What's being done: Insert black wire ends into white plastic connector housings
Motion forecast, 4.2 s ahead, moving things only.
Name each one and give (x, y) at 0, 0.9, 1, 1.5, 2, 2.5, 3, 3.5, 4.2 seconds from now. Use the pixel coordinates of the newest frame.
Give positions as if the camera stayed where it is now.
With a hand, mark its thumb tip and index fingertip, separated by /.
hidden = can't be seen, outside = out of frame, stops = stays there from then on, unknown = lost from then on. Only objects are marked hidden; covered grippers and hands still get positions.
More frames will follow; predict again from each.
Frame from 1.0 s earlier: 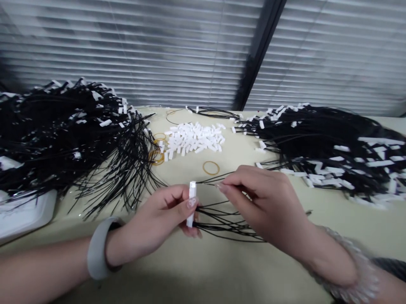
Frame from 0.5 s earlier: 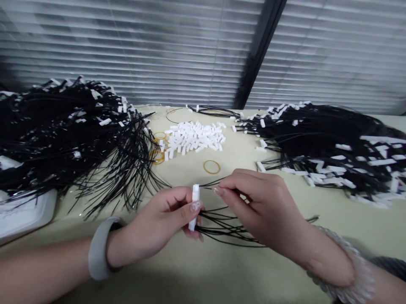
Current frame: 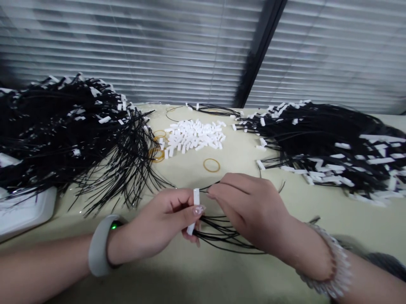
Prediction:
white plastic connector housing: (195, 207) (190, 193) (191, 193) (190, 192) (191, 191) (192, 194) (194, 197) (194, 199) (199, 207)
bunch of thin black wires: (227, 231) (221, 212) (218, 210) (216, 208) (227, 206) (235, 207) (228, 212) (225, 212) (228, 225)
left hand: (208, 207)/(199, 224) (199, 192)/(196, 203) (198, 192)/(195, 204) (199, 190)/(193, 203) (200, 189)/(195, 202) (201, 193)/(195, 205) (204, 197)/(197, 210) (205, 201)/(198, 214) (205, 210)/(199, 228)
right hand: (219, 194)/(211, 198) (234, 203)/(244, 217) (228, 208)/(233, 221) (232, 202)/(237, 212) (253, 189)/(248, 202) (303, 137)/(290, 116) (233, 181)/(235, 191) (227, 185)/(236, 198) (222, 193)/(220, 202)

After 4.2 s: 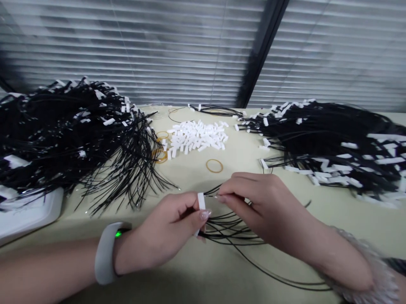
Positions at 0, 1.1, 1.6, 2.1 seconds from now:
white plastic connector housing: (202, 209) (187, 190) (189, 190) (190, 188)
bunch of thin black wires: (232, 226) (234, 203) (234, 202) (234, 199)
left hand: (209, 212)/(203, 229) (196, 188)/(195, 198) (199, 188)/(196, 199) (200, 185)/(197, 197)
right hand: (226, 195)/(224, 203) (238, 194)/(229, 194) (237, 174)/(238, 183) (370, 133)/(359, 91)

